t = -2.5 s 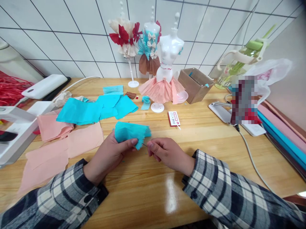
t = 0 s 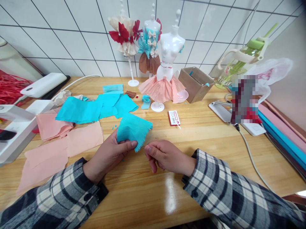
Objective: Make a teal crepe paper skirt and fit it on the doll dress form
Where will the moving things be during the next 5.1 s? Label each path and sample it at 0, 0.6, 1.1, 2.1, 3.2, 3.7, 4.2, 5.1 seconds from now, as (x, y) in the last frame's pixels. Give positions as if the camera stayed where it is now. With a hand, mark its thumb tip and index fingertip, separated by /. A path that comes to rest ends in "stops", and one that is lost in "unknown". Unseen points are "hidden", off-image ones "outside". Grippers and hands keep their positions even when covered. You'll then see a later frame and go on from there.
left hand: (139, 142)/(137, 133) (138, 141)/(135, 131) (140, 142)/(135, 132) (140, 141)/(135, 129) (139, 140)/(132, 141) unknown

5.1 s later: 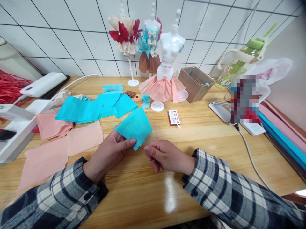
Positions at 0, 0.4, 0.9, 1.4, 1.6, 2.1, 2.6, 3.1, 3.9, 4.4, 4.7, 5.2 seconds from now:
teal crepe paper piece with fringed edge: (135, 127) (135, 127) (125, 117) (113, 133) (108, 139) (123, 139) (132, 149) (133, 131) (135, 132) (136, 132) (136, 129) (163, 131)
black thread snips: (143, 148) (144, 146) (151, 132) (162, 123) (160, 124) (172, 128) stops
left hand: (140, 142)/(132, 143) (141, 141)/(135, 144) (121, 123)/(117, 125) unknown
right hand: (143, 147)/(151, 161) (144, 144)/(149, 157) (150, 136)/(155, 142) (163, 128)/(162, 121) (163, 127)/(160, 122) (145, 146)/(137, 130) (143, 157)/(139, 133) (157, 132)/(154, 120) (163, 127)/(160, 117) (162, 126)/(161, 117) (162, 126)/(161, 119) (180, 113)/(179, 111)

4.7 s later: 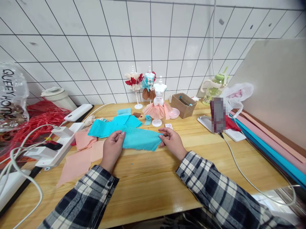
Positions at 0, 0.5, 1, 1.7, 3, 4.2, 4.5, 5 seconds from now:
teal crepe paper piece with fringed edge: (142, 139) (161, 140) (164, 131) (155, 153) (144, 143) stops
left hand: (126, 133)/(124, 134) (156, 190)/(165, 171) (132, 144)/(131, 134) (151, 156)/(155, 151) (145, 154)/(146, 148) (144, 156)/(145, 158) stops
right hand: (159, 136)/(159, 131) (172, 126)/(173, 125) (175, 124)/(176, 122) (172, 127)/(169, 127) (154, 160)/(153, 159) (153, 155)/(154, 156) stops

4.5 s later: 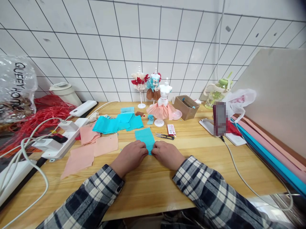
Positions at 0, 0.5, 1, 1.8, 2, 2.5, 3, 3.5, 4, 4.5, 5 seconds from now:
teal crepe paper piece with fringed edge: (146, 139) (147, 141) (149, 141) (149, 143) (150, 144) (150, 146) (150, 147) (150, 148) (151, 150) stops

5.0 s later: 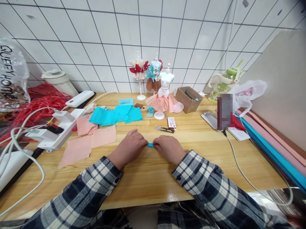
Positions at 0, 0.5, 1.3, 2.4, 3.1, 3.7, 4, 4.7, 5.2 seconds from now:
teal crepe paper piece with fringed edge: (150, 145) (147, 142) (144, 139) (143, 144) (142, 144) (143, 145) (142, 144) (142, 139) (141, 140)
small white twist tie: (175, 129) (175, 129) (175, 129) (175, 129) (175, 129) (175, 127) (175, 123) (147, 138) (147, 141)
left hand: (146, 144)/(148, 146) (148, 146)/(151, 139) (147, 142)/(148, 145) (147, 143)/(149, 144) (145, 142)/(147, 144) (147, 144)/(148, 146) (146, 143)/(148, 144) (147, 137)/(147, 140) (146, 139)/(148, 140)
right hand: (156, 145)/(155, 146) (156, 143)/(155, 143) (151, 144)/(150, 145) (152, 143)/(149, 144) (177, 124)/(176, 123) (175, 124)/(176, 125) (177, 121)/(176, 122) (147, 138)/(149, 141) (147, 139)/(149, 142)

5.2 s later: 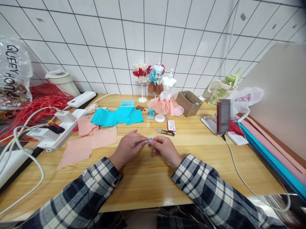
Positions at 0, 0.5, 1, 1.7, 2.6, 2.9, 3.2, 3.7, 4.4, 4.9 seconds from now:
teal crepe paper piece with fringed edge: (142, 142) (141, 139) (151, 154) (142, 142) (140, 140) (142, 142) (149, 141) (143, 152) (144, 152) (145, 154)
small white twist tie: (149, 143) (149, 139) (151, 151) (150, 142) (146, 139) (149, 142) (150, 142) (153, 143) hidden hidden
left hand: (147, 141)/(149, 142) (146, 140)/(147, 140) (145, 154)/(149, 156) (147, 142)/(147, 143) (145, 139)/(145, 142) (148, 141)/(147, 144) (150, 143)/(149, 147) (150, 144)/(151, 149) (151, 147)/(151, 150) (151, 150)/(149, 156)
right hand: (148, 141)/(150, 144) (151, 142)/(151, 143) (152, 150)/(152, 150) (150, 142)/(149, 143) (152, 143)/(152, 144) (150, 143)/(151, 145) (149, 143)/(151, 144) (149, 145)/(152, 145) (152, 148)/(150, 146) (153, 152)/(148, 149)

